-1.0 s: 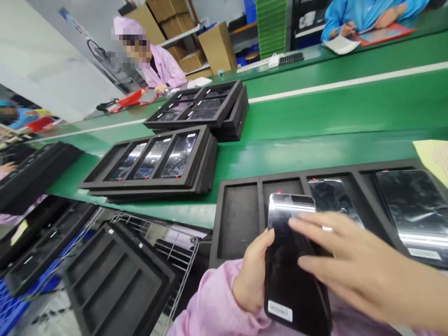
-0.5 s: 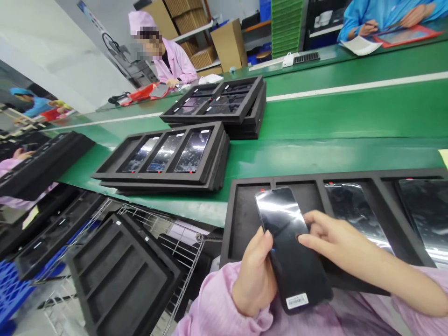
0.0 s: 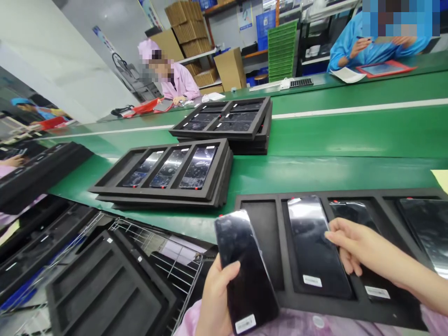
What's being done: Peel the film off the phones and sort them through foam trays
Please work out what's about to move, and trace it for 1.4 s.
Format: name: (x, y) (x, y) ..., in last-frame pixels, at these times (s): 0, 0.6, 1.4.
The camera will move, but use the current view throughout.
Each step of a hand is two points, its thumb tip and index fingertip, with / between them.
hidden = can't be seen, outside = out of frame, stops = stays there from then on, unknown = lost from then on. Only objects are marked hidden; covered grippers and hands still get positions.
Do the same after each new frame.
black phone with white label: (246, 271) (308, 282) (298, 277)
left hand: (245, 261)/(241, 246) (315, 302)/(312, 276) (287, 250)/(292, 259)
right hand: (321, 233)/(334, 243) (335, 252)/(325, 259) unknown

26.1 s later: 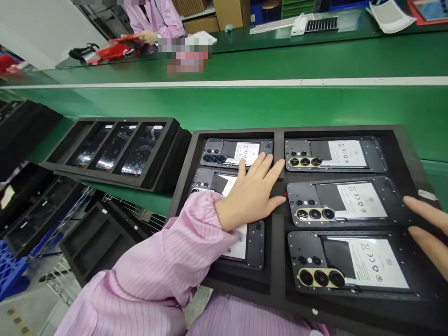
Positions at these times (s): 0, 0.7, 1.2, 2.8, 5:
phone with gold camera rings: (344, 203) (344, 203) (334, 202) (334, 203) hidden
left hand: (280, 198)/(282, 162) (279, 198)/(281, 161) (276, 196)/(280, 162) (271, 186)/(282, 186) (279, 215)/(285, 218)
right hand: (407, 234)/(392, 205) (306, 295)/(296, 252) (403, 208)/(382, 189) (402, 209)/(371, 203) unknown

